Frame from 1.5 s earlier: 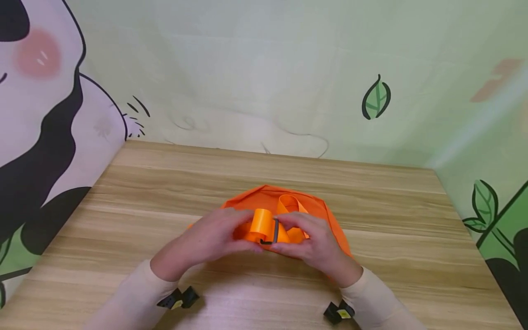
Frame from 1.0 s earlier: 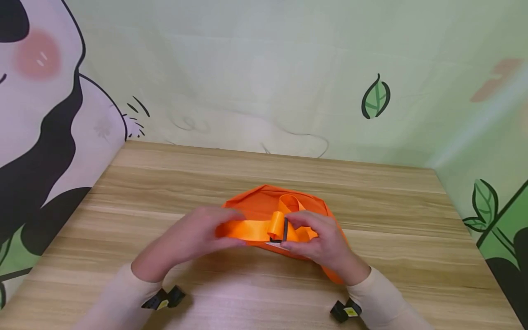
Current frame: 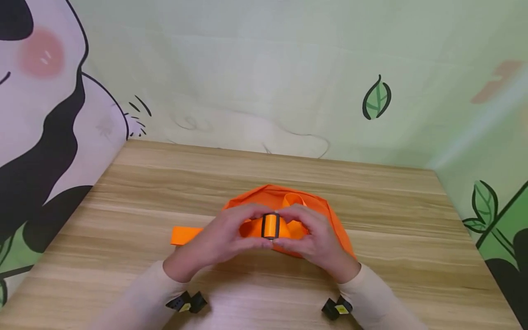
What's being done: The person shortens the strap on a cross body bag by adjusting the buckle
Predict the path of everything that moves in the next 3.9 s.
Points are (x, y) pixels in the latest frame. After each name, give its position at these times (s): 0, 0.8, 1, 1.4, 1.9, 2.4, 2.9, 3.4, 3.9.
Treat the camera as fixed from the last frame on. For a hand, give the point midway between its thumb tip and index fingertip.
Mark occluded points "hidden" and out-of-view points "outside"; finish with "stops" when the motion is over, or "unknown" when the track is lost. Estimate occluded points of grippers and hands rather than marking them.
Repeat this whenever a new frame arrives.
left hand: (271, 226) (257, 220) (260, 220) (263, 217) stops
right hand: (271, 224) (292, 219) (290, 220) (286, 220) (272, 225) (276, 221) (275, 221) (269, 222) (268, 222)

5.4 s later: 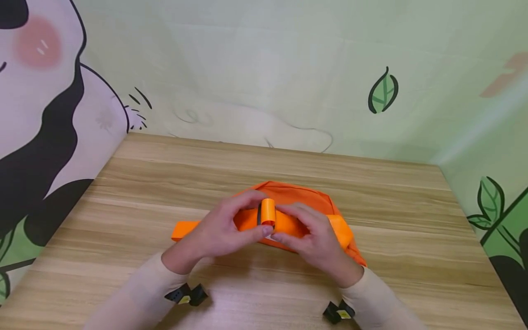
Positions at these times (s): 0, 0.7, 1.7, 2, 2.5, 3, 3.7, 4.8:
left hand: (268, 213) (264, 212) (265, 220) (262, 221) (255, 222) (228, 222) (276, 220) (269, 220)
right hand: (270, 217) (274, 219) (272, 220) (275, 220) (279, 222) (291, 221) (282, 220) (284, 221)

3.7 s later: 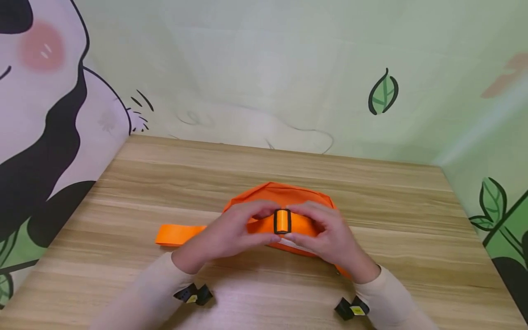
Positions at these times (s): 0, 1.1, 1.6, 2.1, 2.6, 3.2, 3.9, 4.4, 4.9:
left hand: (276, 221) (269, 221) (273, 220) (275, 222) (266, 214) (274, 221) (266, 216) (270, 216) (269, 220)

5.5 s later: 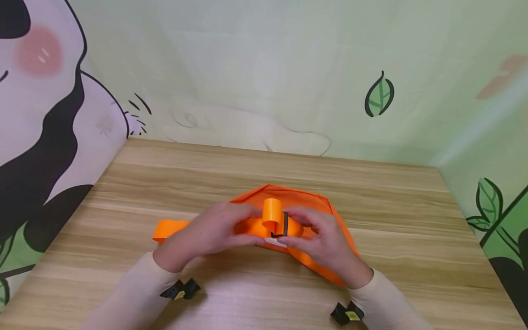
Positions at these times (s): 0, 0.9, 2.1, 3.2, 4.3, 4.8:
left hand: (261, 225) (227, 220) (274, 223) (276, 218) (264, 207) (272, 213)
right hand: (278, 223) (296, 218) (285, 218) (285, 221) (285, 220) (279, 220)

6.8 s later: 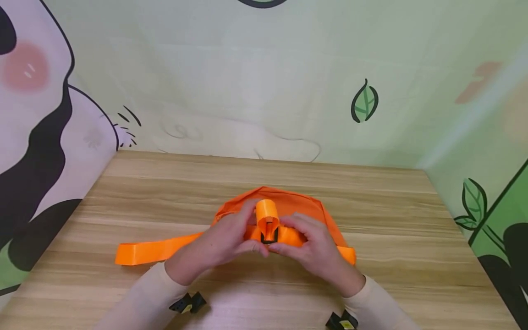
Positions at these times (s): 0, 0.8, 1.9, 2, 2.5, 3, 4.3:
left hand: (266, 226) (250, 233) (261, 229) (269, 230) (267, 232) (266, 232) (268, 227)
right hand: (268, 229) (278, 234) (279, 230) (277, 231) (278, 233) (281, 234) (274, 233)

